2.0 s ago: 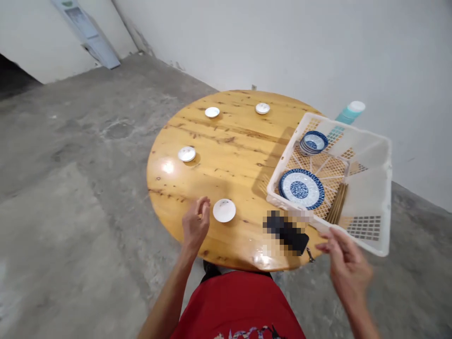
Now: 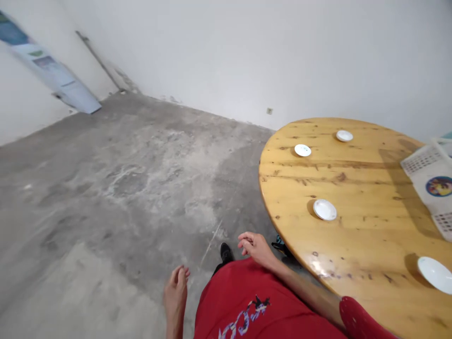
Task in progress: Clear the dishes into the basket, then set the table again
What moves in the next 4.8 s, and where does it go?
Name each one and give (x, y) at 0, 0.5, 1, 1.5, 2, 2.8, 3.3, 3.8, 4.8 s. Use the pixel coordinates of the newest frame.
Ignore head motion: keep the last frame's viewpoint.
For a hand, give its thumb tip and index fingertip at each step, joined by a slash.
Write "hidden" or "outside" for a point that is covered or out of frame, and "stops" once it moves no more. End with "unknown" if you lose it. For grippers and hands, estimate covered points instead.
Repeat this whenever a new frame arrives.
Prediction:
small white saucer: (344, 136) (344, 136) (344, 136) (344, 136) (344, 136) (344, 136) (343, 136) (330, 140) (302, 151)
left hand: (184, 270)/(185, 268) (212, 180)/(215, 182) (206, 155)/(205, 161) (228, 125)/(227, 130) (264, 115)/(264, 120) (318, 116)/(316, 119) (342, 129)/(336, 133) unknown
right hand: (243, 243)/(238, 242) (235, 192)/(232, 193) (238, 145)/(234, 145) (247, 129)/(246, 127) (263, 126)/(263, 127) (285, 131)/(283, 135) (288, 129)/(283, 134) (293, 145)/(292, 150) (298, 150)/(297, 151)

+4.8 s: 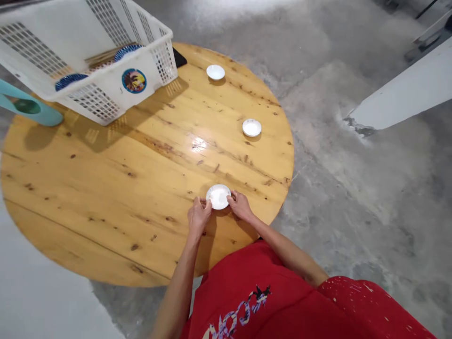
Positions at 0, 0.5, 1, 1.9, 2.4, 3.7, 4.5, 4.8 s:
small white saucer: (218, 196) (228, 211) (255, 214) (332, 184) (297, 139) (248, 126) stops
left hand: (209, 201)/(208, 201) (219, 215)/(222, 215) (248, 219)/(249, 218) (327, 183)/(325, 188) (293, 142)/(294, 146) (252, 129)/(246, 135) stops
right hand: (228, 197)/(225, 197) (237, 217)/(234, 217) (266, 221)/(266, 223) (341, 188)/(334, 190) (308, 137)/(304, 141) (285, 93)/(279, 100) (286, 108)/(281, 113) (275, 110)/(272, 114)

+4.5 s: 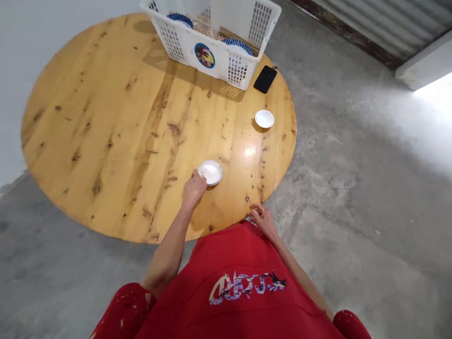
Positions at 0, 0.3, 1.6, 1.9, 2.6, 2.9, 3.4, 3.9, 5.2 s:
small white saucer: (210, 171) (209, 172) (267, 112) (266, 113) (264, 114) (268, 120) (286, 146) (298, 156) (336, 82)
left hand: (202, 178)/(199, 175) (202, 176)/(201, 174) (260, 118)/(254, 118) (260, 117)/(252, 114) (261, 115)/(255, 118) (265, 120)/(259, 124) (282, 143)/(277, 149) (292, 152)/(288, 158) (328, 78)/(322, 87)
right hand: (252, 211)/(250, 208) (242, 197)/(241, 196) (274, 116)/(271, 119) (272, 116)/(270, 118) (269, 117)/(265, 120) (272, 122)/(268, 125) (290, 151)/(286, 151) (300, 162)/(294, 161) (336, 87)/(328, 93)

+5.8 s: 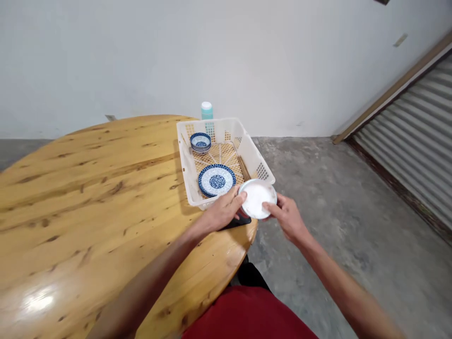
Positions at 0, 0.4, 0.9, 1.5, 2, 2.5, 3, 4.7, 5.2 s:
small white saucer: (257, 199) (235, 156) (226, 143) stops
left hand: (249, 194)/(250, 196) (230, 149)/(231, 159) (224, 145)/(224, 145) (224, 144)/(223, 143) (222, 146)/(222, 147) (223, 145)/(221, 147) (225, 146)/(224, 151) unknown
right hand: (263, 204)/(261, 203) (241, 163)/(239, 161) (230, 146)/(229, 143) (227, 143)/(227, 143) (226, 143)/(227, 142) unknown

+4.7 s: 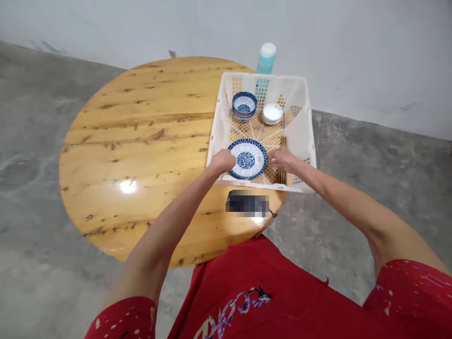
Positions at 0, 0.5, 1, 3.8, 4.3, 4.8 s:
blue and white patterned plate: (246, 159) (246, 160) (251, 150) (161, 143) (154, 138) (154, 138)
stack of blue and white patterned plates: (246, 162) (246, 165) (254, 154) (166, 146) (158, 141) (157, 142)

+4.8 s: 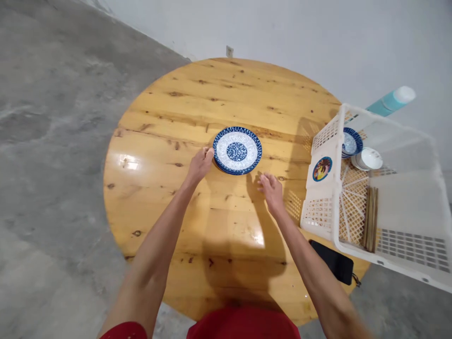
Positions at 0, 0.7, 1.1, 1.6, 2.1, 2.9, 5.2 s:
blue and white patterned plate: (237, 151) (237, 151) (237, 151) (237, 151) (237, 151) (237, 151) (238, 183)
left hand: (211, 150)/(213, 158) (136, 266)/(145, 254) outside outside outside (64, 287)/(85, 273) (222, 162)/(209, 159)
right hand: (262, 175)/(261, 175) (251, 292)/(248, 281) outside outside outside (146, 317)/(152, 304) (240, 213)/(234, 224)

